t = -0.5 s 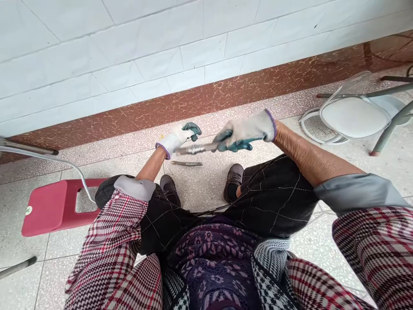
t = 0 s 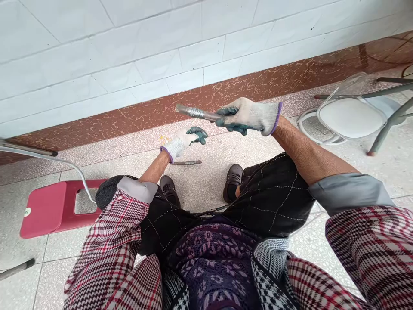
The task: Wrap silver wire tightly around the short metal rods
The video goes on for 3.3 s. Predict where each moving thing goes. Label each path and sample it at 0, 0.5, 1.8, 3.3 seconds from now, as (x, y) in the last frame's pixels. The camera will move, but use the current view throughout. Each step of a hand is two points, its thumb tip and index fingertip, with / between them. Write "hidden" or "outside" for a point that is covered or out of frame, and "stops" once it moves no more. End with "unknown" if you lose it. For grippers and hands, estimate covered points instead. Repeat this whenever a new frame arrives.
short metal rod wrapped with silver wire: (208, 115) hidden (216, 110) (201, 116)

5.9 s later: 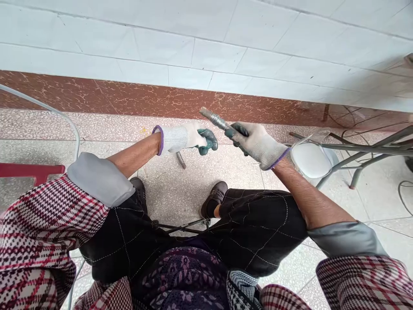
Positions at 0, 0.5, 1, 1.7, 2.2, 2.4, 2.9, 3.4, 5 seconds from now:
short metal rod wrapped with silver wire: (225, 126) (209, 159) (216, 141) (218, 136) (220, 129) (218, 132) (241, 115) (221, 147) (220, 139)
left hand: (208, 148)/(213, 147) (197, 143)/(206, 141) (202, 137)/(209, 133) (215, 147)/(218, 143) (214, 157)/(225, 154) (213, 130)/(222, 126) (213, 157)/(218, 155) unknown
right hand: (224, 134)/(230, 142) (214, 163)/(219, 163) (218, 152)/(217, 156) (220, 145)/(221, 151) (221, 136)/(224, 137) (213, 143)/(217, 140) (235, 114)/(230, 124) (224, 154)/(229, 155) (224, 144)/(225, 146)

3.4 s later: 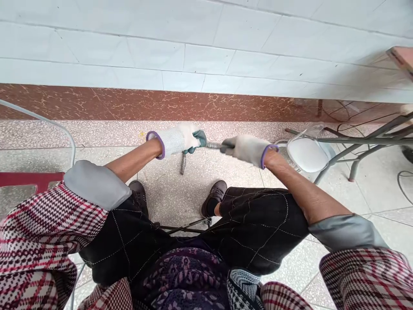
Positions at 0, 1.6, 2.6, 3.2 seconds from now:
short metal rod wrapped with silver wire: (217, 146) (215, 139) (220, 134) (213, 145)
right hand: (220, 153)/(225, 154) (220, 144)/(221, 146) (221, 141)/(227, 144) (215, 149)/(219, 151)

